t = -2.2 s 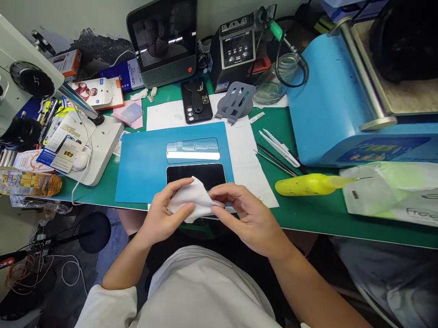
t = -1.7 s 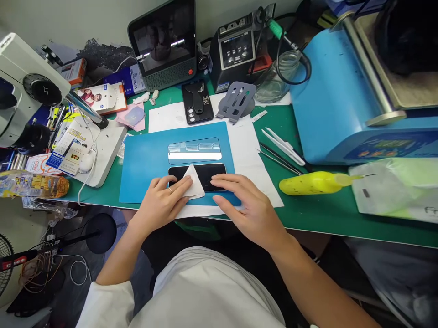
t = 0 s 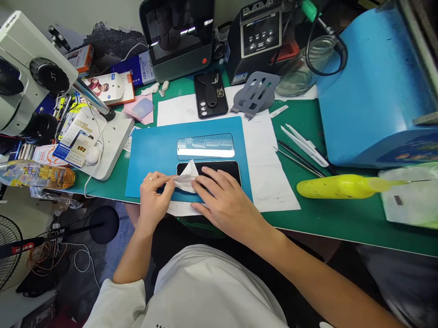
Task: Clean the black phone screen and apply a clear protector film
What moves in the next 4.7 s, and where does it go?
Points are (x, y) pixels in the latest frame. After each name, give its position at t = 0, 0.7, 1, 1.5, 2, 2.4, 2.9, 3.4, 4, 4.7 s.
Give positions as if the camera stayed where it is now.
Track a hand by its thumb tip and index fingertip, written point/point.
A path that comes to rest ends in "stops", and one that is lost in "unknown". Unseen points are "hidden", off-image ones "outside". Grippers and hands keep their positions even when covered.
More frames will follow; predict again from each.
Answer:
white cleaning wipe: (186, 179) (181, 179) (188, 175) (185, 171) (195, 177) (228, 177) (183, 183) (178, 176) (211, 173) (188, 186)
left hand: (171, 178)/(180, 177) (168, 187)/(173, 179) (185, 191)/(192, 182) (197, 194)/(198, 168) (220, 203)/(208, 168) (270, 211)/(249, 167) (201, 204)/(196, 172) (194, 192)/(188, 163) (249, 206)/(226, 161) (217, 217)/(202, 176)
right hand: (194, 199)/(190, 183) (182, 196)/(181, 180) (184, 197)/(182, 178) (197, 197)/(191, 180) (255, 186)/(245, 171) (262, 185)/(252, 166) (257, 185)/(247, 165) (251, 186)/(243, 164) (251, 186)/(246, 161) (246, 189)/(247, 160)

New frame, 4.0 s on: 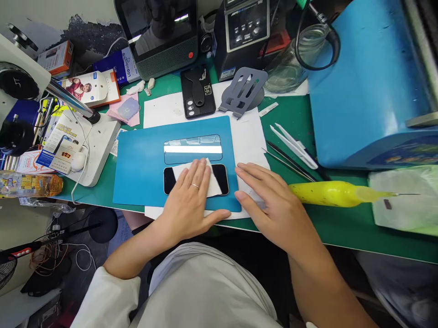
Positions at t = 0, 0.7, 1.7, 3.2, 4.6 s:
white cleaning wipe: (197, 179) (175, 193) (187, 178) (195, 195) (196, 196)
left hand: (234, 214)/(212, 166) (204, 224)/(188, 183) (230, 203)/(197, 163) (226, 237)/(208, 188) (224, 227)/(211, 186)
right hand: (237, 192)/(231, 167) (232, 195)/(231, 166) (228, 195)/(233, 163) (231, 197)/(241, 160) (219, 204)/(212, 179)

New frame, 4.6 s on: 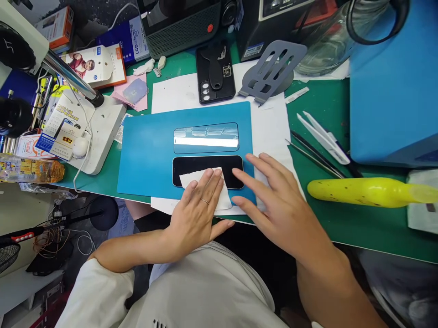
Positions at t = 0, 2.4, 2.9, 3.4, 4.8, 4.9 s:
white cleaning wipe: (205, 188) (199, 185) (190, 179) (188, 165) (211, 176) (205, 175)
left hand: (233, 221)/(222, 177) (226, 226)/(223, 194) (211, 221)/(208, 189) (204, 194)/(205, 160) (226, 210)/(234, 180) (223, 212)/(222, 178)
right hand: (232, 197)/(226, 170) (169, 240)/(174, 193) (158, 229)/(164, 187) (160, 207)/(169, 164) (183, 224)/(188, 180) (188, 226)/(188, 185)

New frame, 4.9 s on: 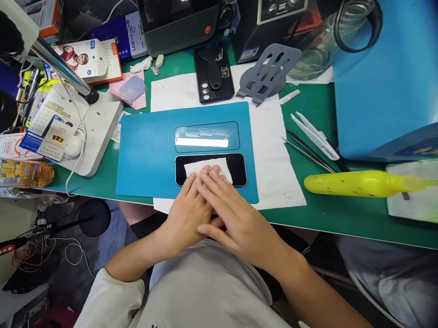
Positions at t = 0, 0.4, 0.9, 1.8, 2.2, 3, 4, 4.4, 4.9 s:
white cleaning wipe: (208, 175) (184, 179) (186, 175) (205, 179) (213, 178) (230, 164) (224, 173) (195, 179) (197, 183)
left hand: (228, 211)/(227, 177) (208, 217)/(197, 177) (211, 212)/(197, 173) (241, 232)/(218, 175) (258, 237)/(228, 174) (288, 239)/(247, 160) (262, 235)/(236, 169) (236, 240)/(207, 174) (238, 245)/(210, 179)
right hand: (196, 227)/(196, 184) (230, 188)/(236, 152) (226, 192)/(237, 148) (235, 191)/(243, 146) (245, 198)/(236, 153) (255, 200)/(238, 152) (237, 196)/(226, 160) (237, 190)/(240, 149) (237, 193)/(238, 151)

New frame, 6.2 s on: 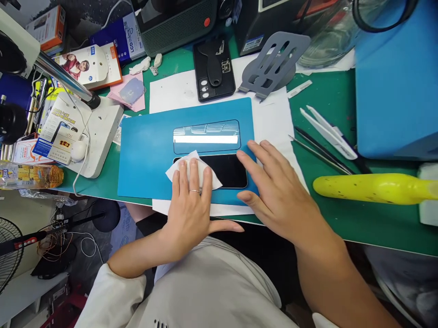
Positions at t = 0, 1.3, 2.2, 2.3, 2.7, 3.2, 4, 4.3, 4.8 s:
white cleaning wipe: (193, 173) (205, 167) (215, 165) (218, 166) (225, 165) (201, 169) (146, 156) (146, 160) hidden
left hand: (244, 230)/(208, 167) (263, 228)/(228, 163) (270, 233)/(242, 166) (273, 232)/(245, 166) (281, 237)/(249, 165) (244, 228)/(221, 167) (157, 165)/(160, 149) (150, 160)/(151, 147) (176, 154)/(175, 120)
right hand: (236, 199)/(237, 150) (250, 185)/(226, 167) (250, 180)/(230, 165) (251, 180)/(231, 165) (252, 178)/(234, 155) (247, 180)/(232, 154) (207, 149)/(203, 123) (205, 151)/(206, 124) (203, 149)/(197, 119)

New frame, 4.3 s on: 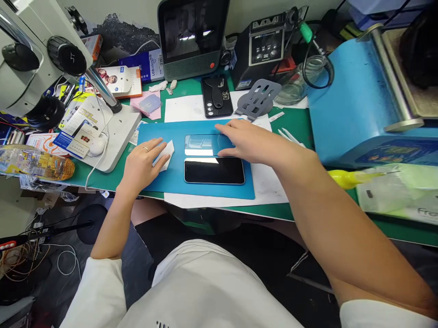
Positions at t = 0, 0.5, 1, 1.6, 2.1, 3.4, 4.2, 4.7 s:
clear screen protector with black rim: (213, 146) (210, 138) (208, 137) (220, 162) (214, 166) stops
left hand: (169, 154)/(168, 145) (188, 154)/(190, 125) (190, 156)/(191, 122) (207, 185)/(205, 138) (199, 186)/(192, 157) (196, 184)/(191, 160) stops
right hand: (212, 153)/(212, 133) (212, 150)/(208, 126) (216, 148)/(209, 121) (241, 144)/(219, 157) (238, 179)/(230, 148) (227, 181)/(224, 156) stops

